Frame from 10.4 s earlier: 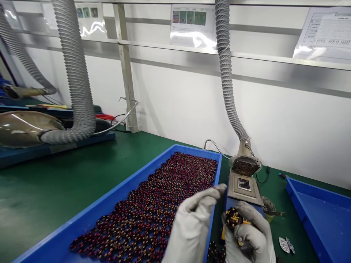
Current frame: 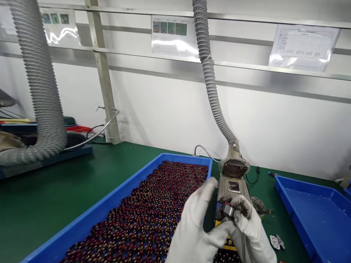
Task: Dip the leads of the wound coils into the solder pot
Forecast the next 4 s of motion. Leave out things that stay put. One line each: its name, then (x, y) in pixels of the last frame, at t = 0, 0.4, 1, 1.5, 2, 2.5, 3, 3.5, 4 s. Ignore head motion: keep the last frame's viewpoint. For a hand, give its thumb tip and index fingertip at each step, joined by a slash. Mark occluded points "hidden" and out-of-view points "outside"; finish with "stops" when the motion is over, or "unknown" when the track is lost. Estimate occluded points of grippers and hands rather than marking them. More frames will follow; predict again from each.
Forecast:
toroidal coil with red and copper windings: (227, 210) (221, 216) (227, 218) (221, 225) (222, 227) (222, 230) (219, 222) (220, 215) (213, 217)
left hand: (221, 217)/(218, 186) (221, 220)/(221, 211) (214, 229)/(223, 203) (215, 231)/(225, 216) (219, 235)/(225, 222) (218, 233)/(224, 224) (210, 225)/(217, 215) (217, 227)/(221, 213) (208, 217)/(214, 219)
right hand: (235, 216)/(231, 210) (232, 225)/(232, 197) (221, 224)/(226, 214) (225, 231)/(223, 222) (226, 239)/(223, 212) (230, 219)/(227, 213) (222, 216)/(222, 202) (218, 219)/(217, 206) (213, 219)/(211, 209)

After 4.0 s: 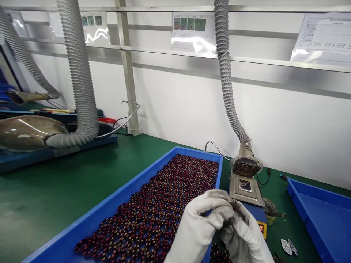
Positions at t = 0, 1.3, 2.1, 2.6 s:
toroidal coil with red and copper windings: (231, 212) (234, 226) (231, 224) (232, 221)
left hand: (227, 211)/(234, 214) (217, 210)/(218, 211) (231, 208)/(236, 201) (221, 209)/(217, 201)
right hand: (231, 214)/(228, 203) (238, 219)/(230, 213) unknown

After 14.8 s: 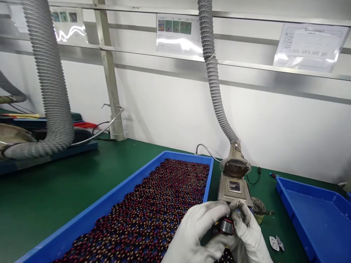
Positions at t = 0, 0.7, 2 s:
toroidal coil with red and copper windings: (227, 226) (223, 227) (215, 230)
left hand: (218, 235)/(229, 209) (217, 232)/(221, 218) (202, 213)/(209, 219)
right hand: (233, 214)/(231, 210) (244, 227)/(243, 216) (219, 229)/(217, 216)

